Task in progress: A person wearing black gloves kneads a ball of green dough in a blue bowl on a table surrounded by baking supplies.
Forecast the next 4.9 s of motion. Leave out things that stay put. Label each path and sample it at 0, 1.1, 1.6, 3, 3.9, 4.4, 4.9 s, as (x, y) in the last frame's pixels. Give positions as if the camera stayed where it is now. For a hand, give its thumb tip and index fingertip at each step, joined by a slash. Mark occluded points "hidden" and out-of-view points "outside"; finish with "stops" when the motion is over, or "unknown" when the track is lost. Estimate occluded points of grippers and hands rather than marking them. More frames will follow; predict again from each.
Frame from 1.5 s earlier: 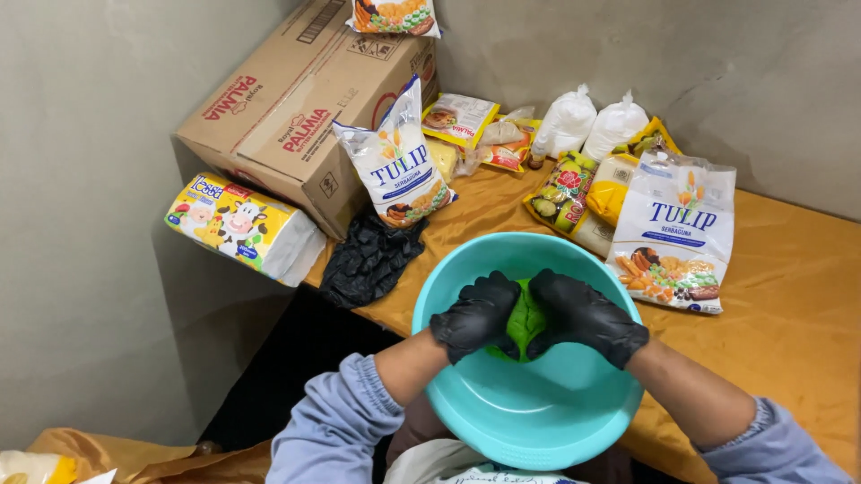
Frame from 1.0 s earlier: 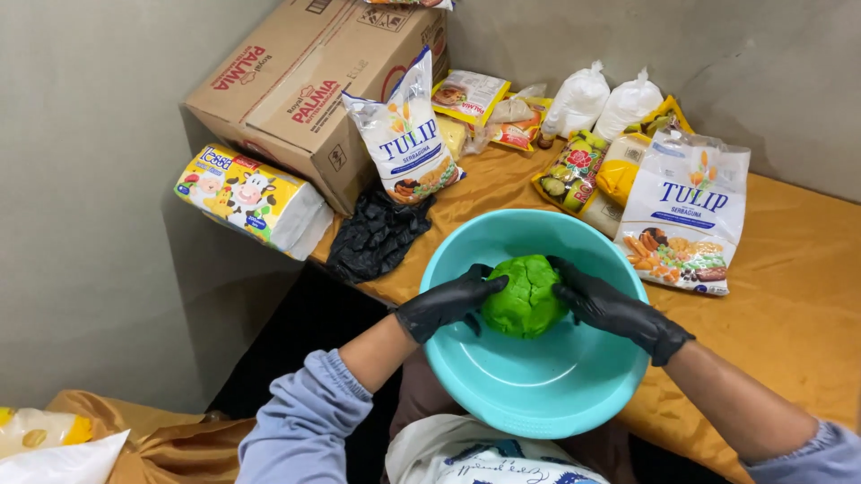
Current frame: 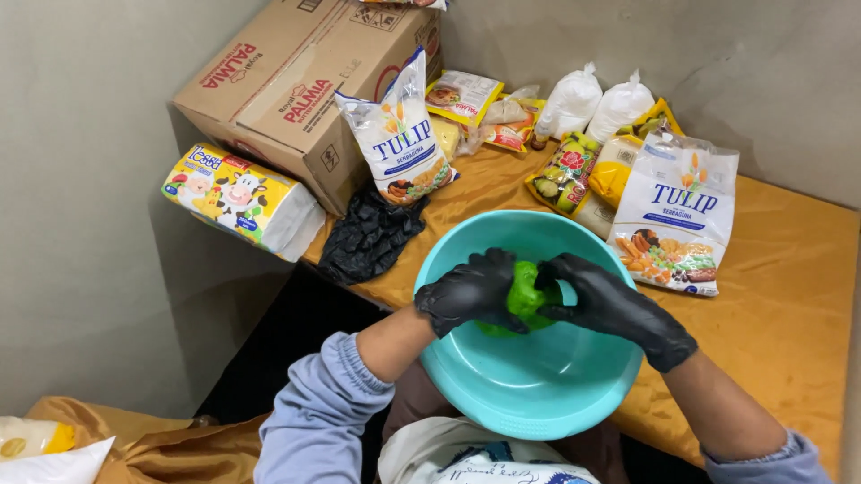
ball of green dough: (522, 296) (520, 295) (493, 333) (527, 314) (469, 308) (526, 294) (532, 319)
left hand: (539, 330)/(535, 259) (558, 325)/(559, 279) (528, 382)/(542, 346) (577, 308)/(563, 254) (439, 263)/(449, 217) (439, 256)/(443, 224) (446, 261)/(453, 223)
right hand: (541, 314)/(542, 279) (546, 213)/(561, 220) (549, 216)/(565, 213) (556, 226)/(564, 209) (457, 330)/(424, 278) (544, 332)/(537, 222) (531, 333)/(487, 297)

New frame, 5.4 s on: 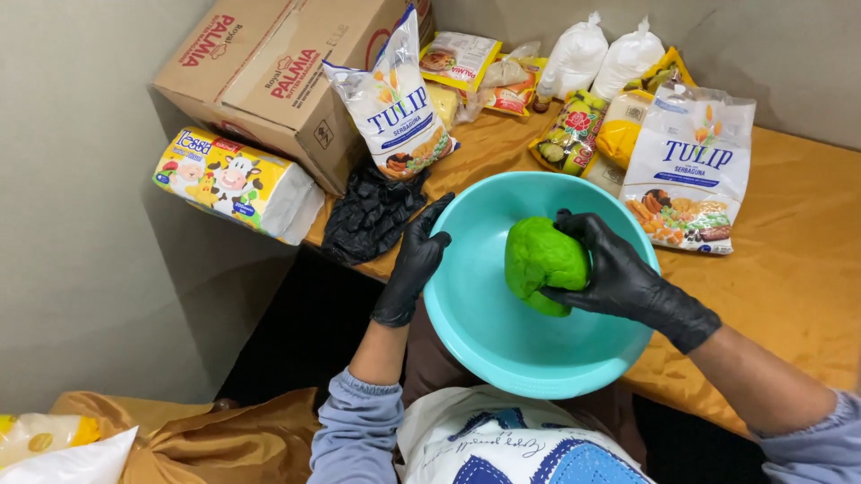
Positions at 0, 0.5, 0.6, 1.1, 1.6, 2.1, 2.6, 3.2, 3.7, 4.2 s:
ball of green dough: (545, 265) (497, 261) (488, 263) (526, 244) (534, 251) (533, 248) (542, 235) (542, 266) (535, 262) (530, 262)
left hand: (445, 235)/(452, 195) (450, 236)/(453, 197) (457, 235)/(453, 197) (479, 235)/(480, 202) (536, 264)/(540, 253) (523, 204)/(512, 199) (539, 228)/(514, 202) (530, 286)/(512, 243) (549, 248)/(512, 226) (531, 273)/(508, 230)
right hand: (540, 300)/(558, 231) (491, 304)/(457, 233) (464, 285)/(445, 236) (537, 279)/(529, 223) (552, 275)/(577, 274) (574, 252)/(577, 265) (565, 226)/(569, 210) (543, 287)/(539, 232) (555, 244)/(550, 225) (542, 276)/(540, 218)

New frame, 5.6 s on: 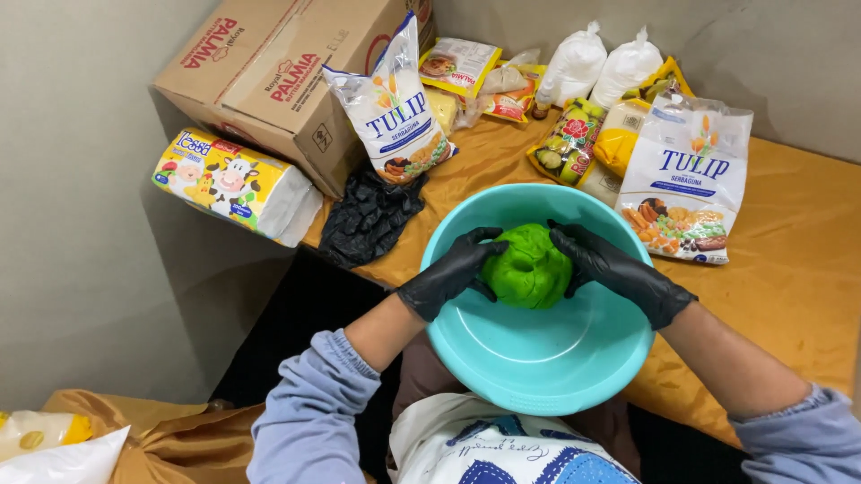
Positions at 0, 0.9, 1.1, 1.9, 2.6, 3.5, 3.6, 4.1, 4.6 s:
left hand: (514, 241)/(500, 231) (509, 259)/(501, 244) (523, 244)/(503, 242) (526, 253)/(511, 234) (503, 294)/(504, 272) (537, 279)/(509, 273) (537, 276)/(510, 267) (527, 251)/(490, 240) (527, 296)/(502, 281)
right hand: (551, 231)/(546, 227) (565, 279)/(573, 235) (543, 263)/(546, 223) (536, 282)/(549, 226) (553, 294)/(572, 270) (561, 279)/(567, 273) (553, 274)/(556, 256) (549, 267)/(544, 240) (542, 305)/(565, 278)

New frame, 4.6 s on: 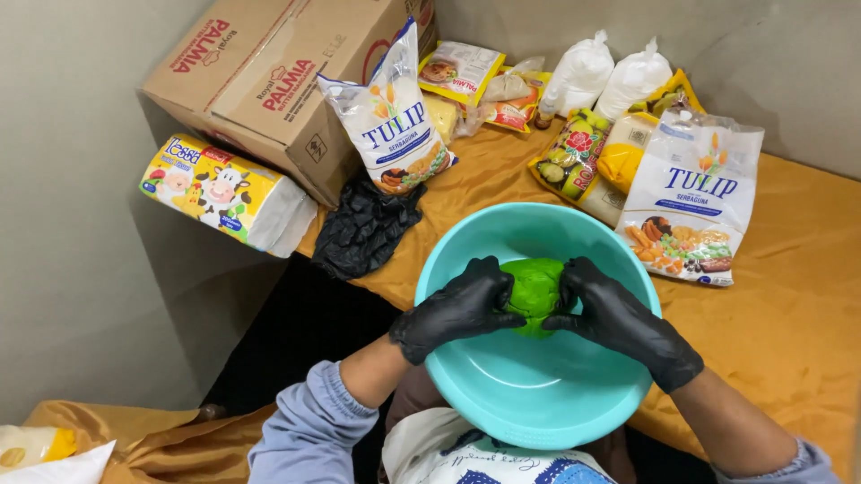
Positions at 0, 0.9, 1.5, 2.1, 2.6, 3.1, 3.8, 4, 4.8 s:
ball of green dough: (533, 294) (526, 292) (534, 306) (529, 301) (537, 286) (521, 304) (528, 299) (542, 274) (519, 298)
left hand: (524, 322)/(499, 305) (507, 267)/(498, 263) (525, 332)/(509, 321) (497, 276)/(482, 255) (523, 304)/(506, 284) (528, 297)/(514, 286) (531, 291)/(523, 264) (517, 265)/(514, 254) (519, 296)/(503, 263)
right hand: (540, 329)/(564, 301) (564, 273)/(554, 244) (540, 339)/(563, 313) (561, 290)/(563, 259) (548, 308)/(580, 279) (524, 325)/(544, 281) (559, 297)/(550, 256) (552, 290)/(561, 249) (532, 279)/(524, 264)

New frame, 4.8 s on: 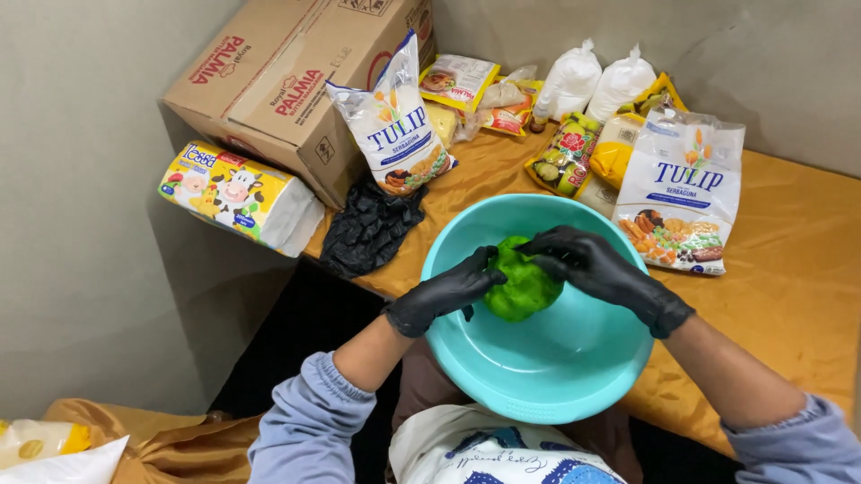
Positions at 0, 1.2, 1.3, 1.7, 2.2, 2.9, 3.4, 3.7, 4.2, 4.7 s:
left hand: (518, 274)/(503, 250) (524, 298)/(511, 267) (525, 292)/(509, 264) (543, 302)/(527, 269) (513, 257)/(495, 257) (520, 301)/(495, 270) (522, 304)/(503, 265) (519, 258)/(501, 245) (514, 330)/(505, 293) (511, 326)/(505, 295)
right hand: (531, 261)/(523, 247) (542, 313)/(541, 269) (543, 306)/(542, 265) (545, 295)/(547, 282) (553, 268)/(556, 261) (538, 298)/(546, 265) (532, 292)/(543, 262) (541, 251)/(535, 239) (542, 331)/(551, 280) (550, 317)/(556, 283)

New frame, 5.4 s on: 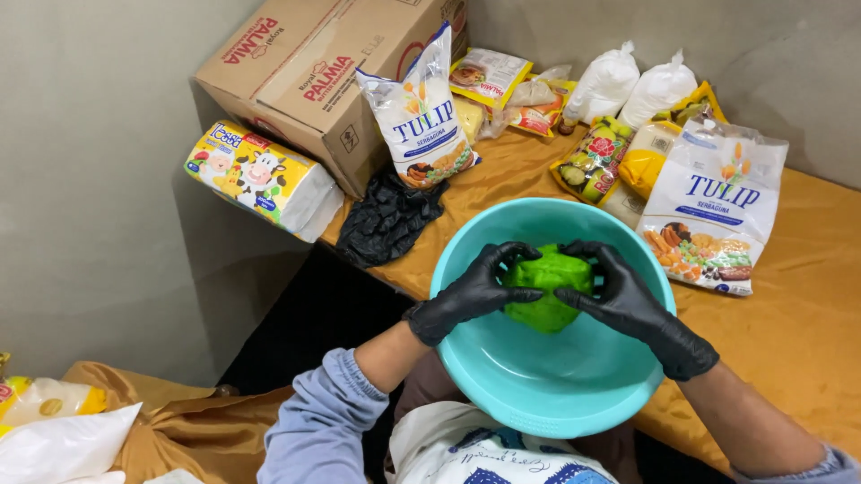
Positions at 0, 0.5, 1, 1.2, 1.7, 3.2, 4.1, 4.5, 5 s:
ball of green dough: (546, 286) (545, 291) (539, 293) (536, 296) (538, 287) (554, 269) (543, 294) (544, 298) (543, 289)
left hand: (542, 287)/(537, 249) (545, 307)/(541, 267) (524, 290)/(510, 286) (523, 294)/(507, 288) (537, 256)/(515, 249) (530, 244)/(524, 235) (527, 291)/(512, 286) (540, 278)/(524, 263) (542, 326)/(536, 274)
right hand: (558, 294)/(565, 248) (552, 313)/(554, 266) (561, 303)/(567, 286) (547, 303)/(556, 290) (551, 244)/(557, 241) (571, 263)/(568, 233) (563, 326)/(570, 290) (569, 270)/(563, 256) (554, 310)/(566, 273)

